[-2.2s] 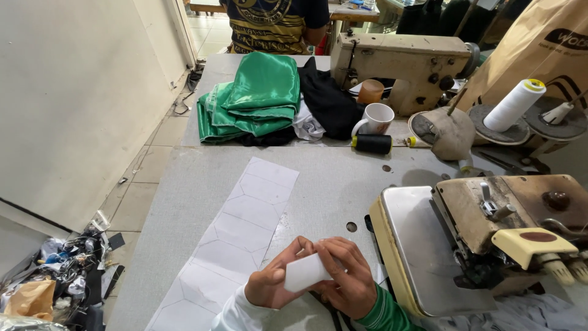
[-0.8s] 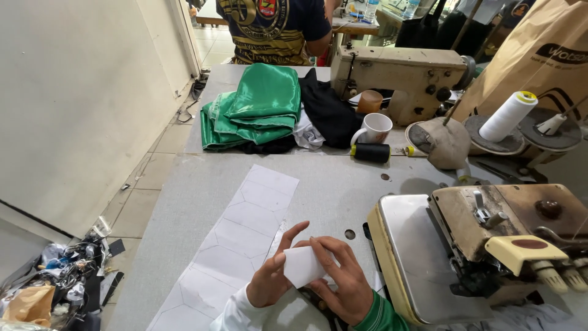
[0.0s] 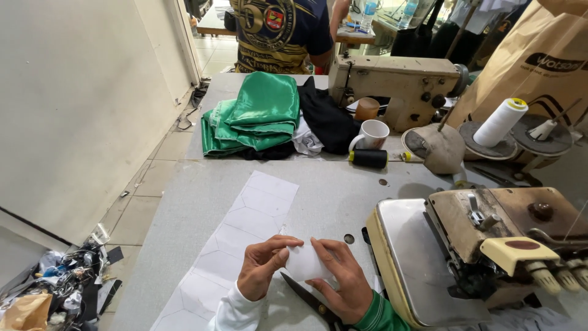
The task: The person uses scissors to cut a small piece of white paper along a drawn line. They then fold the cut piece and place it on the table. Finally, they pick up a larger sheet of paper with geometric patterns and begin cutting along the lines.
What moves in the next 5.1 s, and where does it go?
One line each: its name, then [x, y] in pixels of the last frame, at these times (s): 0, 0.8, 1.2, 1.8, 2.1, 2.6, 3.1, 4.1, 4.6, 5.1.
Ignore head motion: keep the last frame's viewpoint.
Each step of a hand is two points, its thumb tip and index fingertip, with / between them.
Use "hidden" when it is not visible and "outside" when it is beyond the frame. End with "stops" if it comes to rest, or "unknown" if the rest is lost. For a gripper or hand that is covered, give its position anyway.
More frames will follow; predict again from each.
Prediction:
left hand: [287, 251]/[297, 245] [292, 255]/[304, 241] [298, 257]/[294, 227] [298, 256]/[298, 235] [298, 255]/[299, 234] [297, 255]/[299, 237] [292, 260]/[299, 242] [299, 251]/[297, 250] [297, 248]/[295, 251] [294, 245]/[293, 249]
right hand: [308, 278]/[313, 239] [308, 278]/[312, 238] [310, 274]/[313, 235] [308, 277]/[311, 237] [310, 275]/[314, 262] [307, 277]/[314, 263] [304, 279]/[316, 262] [304, 279]/[315, 265] stops

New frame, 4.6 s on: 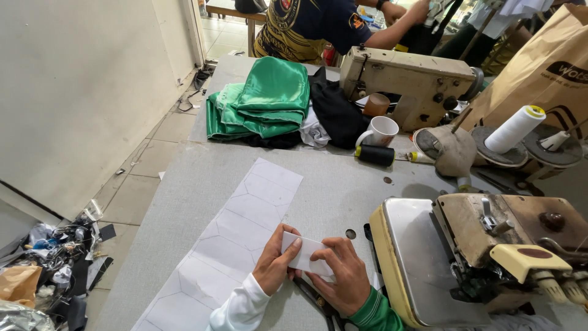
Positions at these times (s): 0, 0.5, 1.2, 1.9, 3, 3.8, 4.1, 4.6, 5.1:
small white cut paper piece: [307, 255] [307, 254] [311, 245] [314, 246] [315, 253] [310, 252] [298, 247] [288, 258] [288, 252]
left hand: [300, 239]/[298, 242] [298, 236]/[297, 240] [296, 236]/[292, 216] [298, 239]/[296, 222] [303, 245]/[299, 226] [292, 239]/[289, 221] [276, 229]/[273, 212] [277, 236]/[283, 219] [275, 234]/[280, 217]
right hand: [305, 270]/[316, 258] [304, 270]/[315, 256] [309, 265]/[322, 240] [311, 265]/[327, 240] [305, 270]/[323, 241] [322, 263]/[324, 235] [318, 275]/[318, 244] [307, 287]/[306, 270] [306, 281]/[303, 266]

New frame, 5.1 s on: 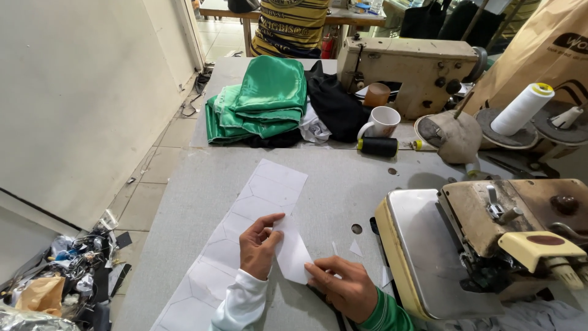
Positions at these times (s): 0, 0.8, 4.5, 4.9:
small white cut paper piece: [293, 251] [307, 245] [302, 247] [299, 245]
left hand: [279, 233]/[283, 216] [293, 235]/[284, 218] outside outside
right hand: [312, 279]/[307, 264] [316, 268]/[326, 256] [313, 269]/[325, 256] [307, 268]/[320, 252]

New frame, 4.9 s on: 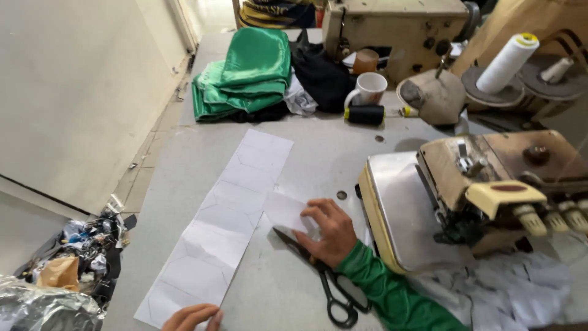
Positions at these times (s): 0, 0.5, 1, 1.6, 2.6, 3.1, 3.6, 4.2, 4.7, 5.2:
small white cut paper piece: [288, 212] [286, 232] [401, 280] [403, 209] [415, 184] stops
long white paper strip with geometric lines: [219, 228] [219, 228] [219, 228] [219, 228] [219, 228] [219, 228] [224, 228] [222, 223] [208, 227] [208, 243]
black tailor scissors: [317, 264] [317, 264] [317, 264] [317, 264] [317, 264] [321, 262] [327, 263] [345, 247] [355, 266] [352, 288]
left hand: [220, 310]/[217, 308] [281, 290]/[279, 289] [280, 295]/[278, 289] [291, 285]/[290, 283] [291, 284]/[290, 284] [280, 276]/[284, 272] [261, 243]/[254, 221] [239, 245]/[250, 224] [264, 202]/[257, 190] [265, 245]/[268, 236]
right hand: [292, 231]/[304, 215] [290, 259]/[297, 223] [417, 312]/[432, 278] [401, 238]/[409, 219] [412, 218]/[416, 213] [345, 297]/[341, 283] [356, 312]/[362, 277] [350, 291]/[355, 249] [362, 298]/[360, 256] [370, 327]/[365, 286]

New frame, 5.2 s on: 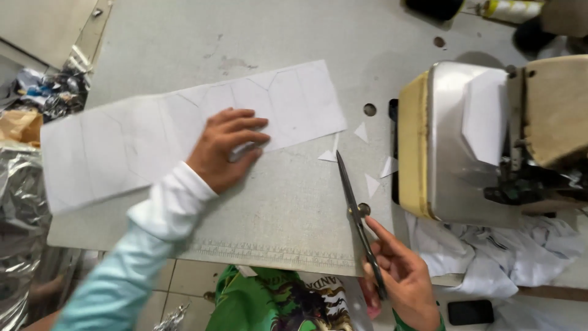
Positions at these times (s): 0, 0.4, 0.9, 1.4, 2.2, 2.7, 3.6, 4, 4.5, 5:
long white paper strip with geometric lines: [188, 136] [199, 180] [194, 177] [191, 177] [193, 169] [200, 164] [200, 159] [198, 159] [200, 161] [203, 163]
black tailor scissors: [358, 221] [340, 276] [334, 258] [326, 250] [323, 249] [323, 249] [321, 241] stops
left hand: [263, 151]/[269, 141] [283, 199]/[283, 184] [276, 200]/[275, 188] [282, 208]/[277, 188] [278, 203]/[275, 187] [278, 201]/[276, 189] [276, 200]/[274, 193] [275, 200]/[274, 194] [276, 202]/[275, 195] [277, 209]/[277, 201]
right hand: [368, 262]/[371, 218] [348, 325]/[351, 276] [357, 315]/[344, 270] [340, 300]/[336, 256] [333, 302]/[334, 256] [332, 303]/[335, 258] [327, 292]/[333, 247] stops

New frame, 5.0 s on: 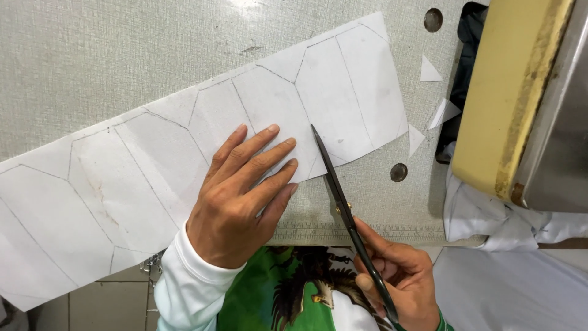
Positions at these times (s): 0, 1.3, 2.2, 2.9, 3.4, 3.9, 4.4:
long white paper strip with geometric lines: [181, 162] [187, 169] [190, 176] [194, 179] [193, 182] [205, 189] [220, 186]
black tailor scissors: [346, 213] [343, 210] [341, 202] [341, 196] [339, 193] [339, 184] [334, 181]
left hand: [293, 178]/[295, 169] [297, 188]/[299, 179] [300, 194]/[302, 182] [303, 197]/[307, 185] [305, 200]/[308, 188] [308, 209]/[313, 197] [313, 220]/[316, 202]
right hand: [356, 277]/[357, 219] [350, 274]/[354, 217] [349, 267]/[352, 211] [352, 259]/[353, 203] [347, 259]/[351, 202] [346, 249]/[349, 193] [344, 239]/[342, 186]

